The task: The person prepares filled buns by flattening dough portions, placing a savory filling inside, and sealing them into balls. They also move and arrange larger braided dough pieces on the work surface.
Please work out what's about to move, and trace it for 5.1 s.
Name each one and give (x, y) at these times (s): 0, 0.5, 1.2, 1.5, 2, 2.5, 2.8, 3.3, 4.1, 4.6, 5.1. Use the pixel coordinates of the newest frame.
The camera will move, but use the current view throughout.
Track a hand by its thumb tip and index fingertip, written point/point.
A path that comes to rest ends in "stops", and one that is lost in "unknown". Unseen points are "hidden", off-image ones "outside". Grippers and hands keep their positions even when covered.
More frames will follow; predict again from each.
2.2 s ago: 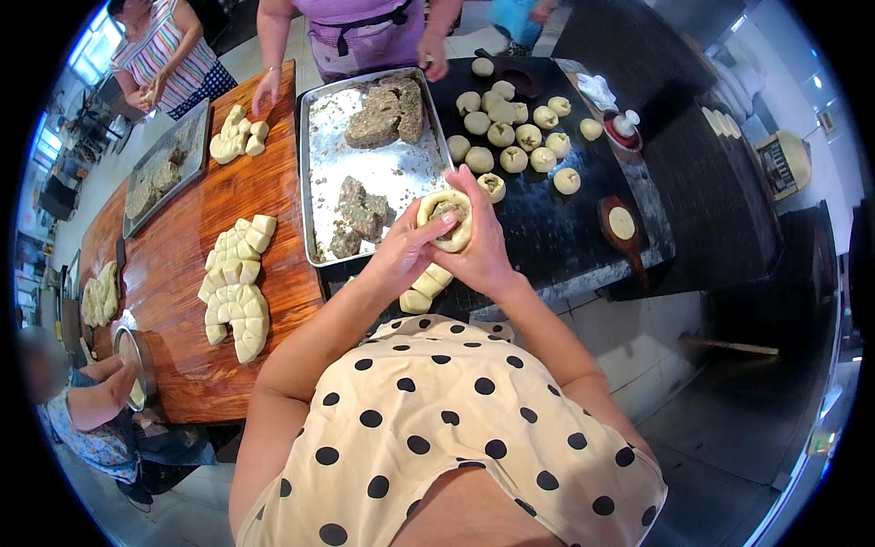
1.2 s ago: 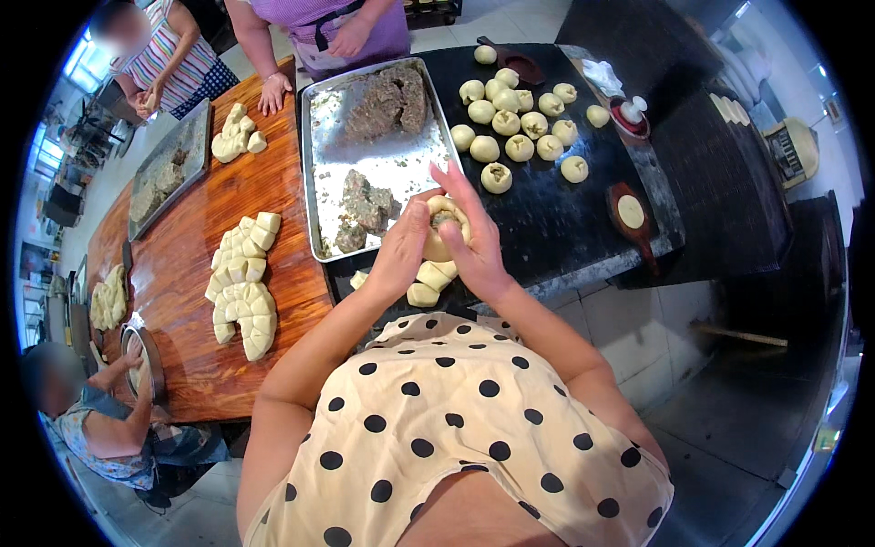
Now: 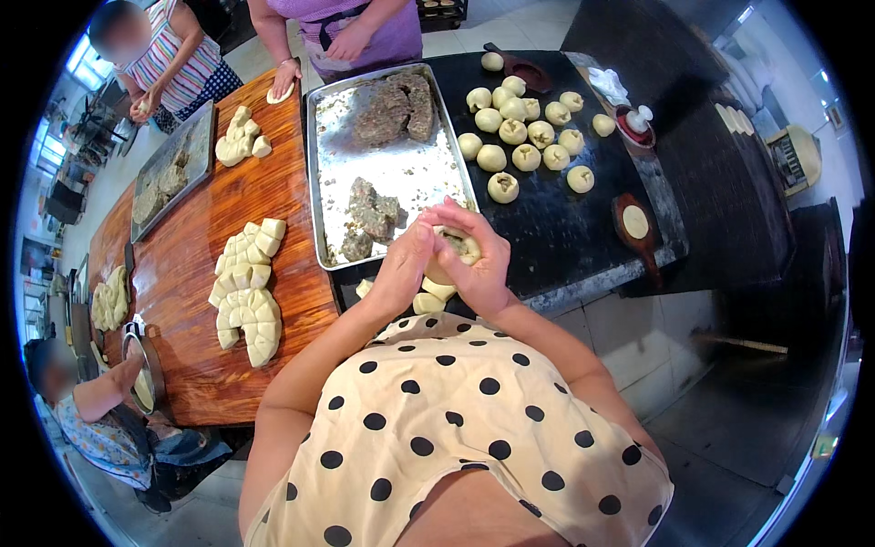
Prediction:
filled dough bun: (453, 252) (447, 258) (434, 258) (450, 255) (447, 259) (460, 267) (449, 244) (494, 261) (497, 228) (516, 228) (507, 238)
left hand: (429, 224)/(447, 221) (366, 187)/(435, 174) (424, 216)/(460, 213) (419, 210)/(458, 203) (429, 219)/(466, 211) (467, 226)/(490, 213) (436, 204)/(466, 204) (490, 199)/(525, 217) (490, 189)/(516, 196) (512, 182)/(535, 196) (490, 202)/(502, 202)
right hand: (428, 248)/(435, 207) (417, 264)/(426, 237) (405, 275)/(420, 238) (429, 252)/(439, 239) (427, 244)/(445, 224) (446, 248)/(447, 231) (448, 232)/(462, 187) (500, 239)/(493, 222) (513, 200)/(504, 178) (505, 220)/(511, 176) (506, 199)/(504, 193)

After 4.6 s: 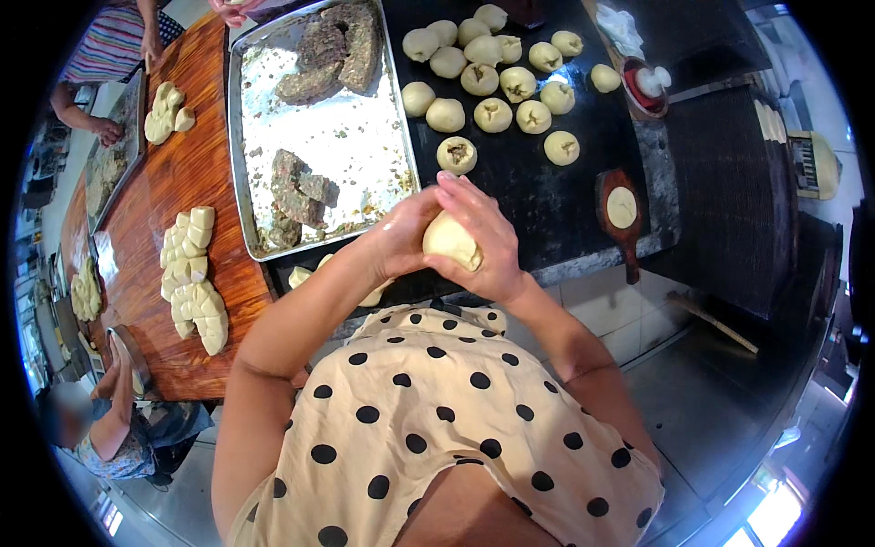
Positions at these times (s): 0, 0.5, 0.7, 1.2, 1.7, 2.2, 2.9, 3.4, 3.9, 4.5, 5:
filled dough bun: (453, 242) (451, 232) (501, 177) (573, 83) stops
pale dough portion: hidden hidden hidden (403, 248) (400, 250) (482, 257) (479, 259) (485, 254) (493, 251) (487, 252) (481, 253)
left hand: (452, 182)/(483, 202) (432, 185)/(448, 186) (457, 160)/(478, 170) (384, 245)/(387, 247) (393, 282)/(380, 243) (394, 278)/(386, 244) (383, 286)/(384, 265) (377, 295)/(378, 277) (378, 308)/(381, 291) (381, 308)/(383, 295) (413, 290)/(412, 274)
right hand: (427, 255)/(440, 194) (442, 204)/(439, 195) (534, 151)/(516, 150) (602, 89)/(605, 89) (415, 269)/(393, 234) (465, 259)/(490, 238) (481, 219)/(507, 199) (487, 194)/(515, 177) (456, 215)/(484, 192) (514, 228)/(536, 215) (487, 258)/(496, 243)

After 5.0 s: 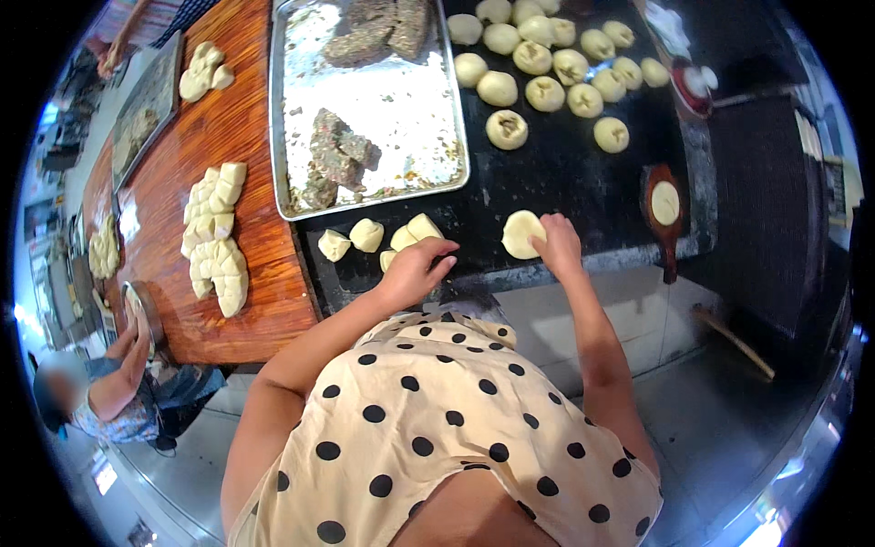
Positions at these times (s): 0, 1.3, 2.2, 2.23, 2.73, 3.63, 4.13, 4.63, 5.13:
pale dough portion: (524, 234) (335, 205) (394, 168) (392, 168) (377, 181) (382, 153) (364, 148) (350, 159) (346, 188)
lump of savory filling: hidden (358, 170) (396, 174) (396, 175) (379, 181) (377, 162) (376, 150) hidden hidden
left hand: (453, 262)/(453, 247) (317, 182)/(343, 173) (375, 147)/(391, 135) (376, 147)/(392, 135) (349, 147)/(376, 139) (360, 127)/(400, 133) (354, 124)/(378, 119) (360, 133)/(358, 113) (318, 169)/(343, 153)
right hand: (529, 240)/(539, 226) (357, 194)/(354, 144) (425, 133)/(406, 120) (422, 133)/(405, 119) (391, 145)/(381, 129) (371, 134)/(368, 116) (370, 128)/(371, 97) (360, 130)/(345, 123) (326, 178)/(328, 155)

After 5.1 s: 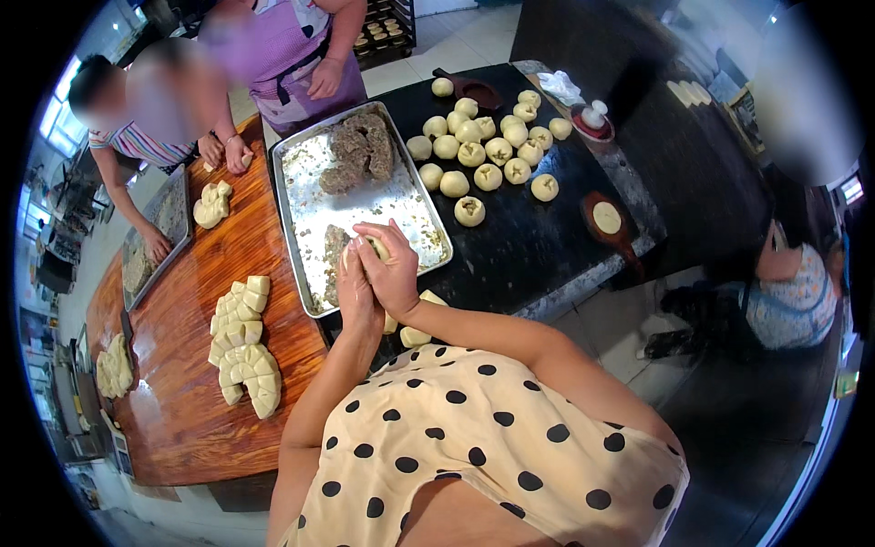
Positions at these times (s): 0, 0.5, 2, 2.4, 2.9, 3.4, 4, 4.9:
pale dough portion: (373, 253) (373, 254) (380, 239) (397, 256) (399, 249) (411, 254) (404, 259) (412, 243)
lump of savory filling: hidden hidden (379, 238) (406, 259) (405, 253) (412, 255) (403, 255) (416, 243)
left hand: (349, 247)/(362, 238) (354, 230)/(372, 223) (348, 220)/(361, 213) (394, 238)/(401, 225) (406, 244)/(406, 227) (412, 240)/(419, 223) (388, 246)/(402, 234) (364, 221)/(384, 189)
right hand: (361, 243)/(359, 229) (369, 241)/(365, 228) (368, 273)/(386, 197) (379, 279)/(387, 214) (385, 275)/(400, 193) (408, 285)/(400, 211) (394, 280)/(397, 221) (393, 272)/(406, 194)

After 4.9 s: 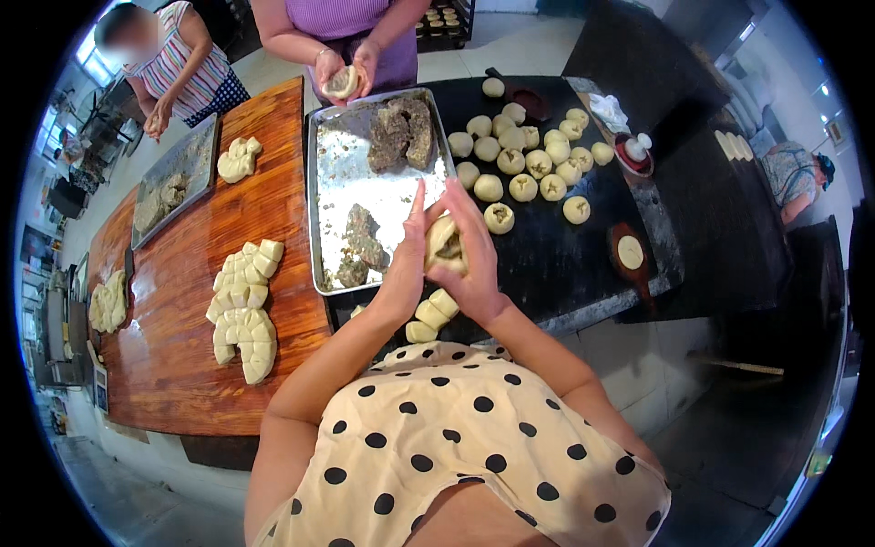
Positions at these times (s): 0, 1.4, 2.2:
pale dough portion: (446, 246) (416, 262) (435, 273)
left hand: (403, 215)/(425, 183) (399, 214)/(446, 217) (429, 227)/(449, 232)
right hand: (421, 273)/(450, 195) (398, 266)/(410, 226) (412, 278)/(423, 214)

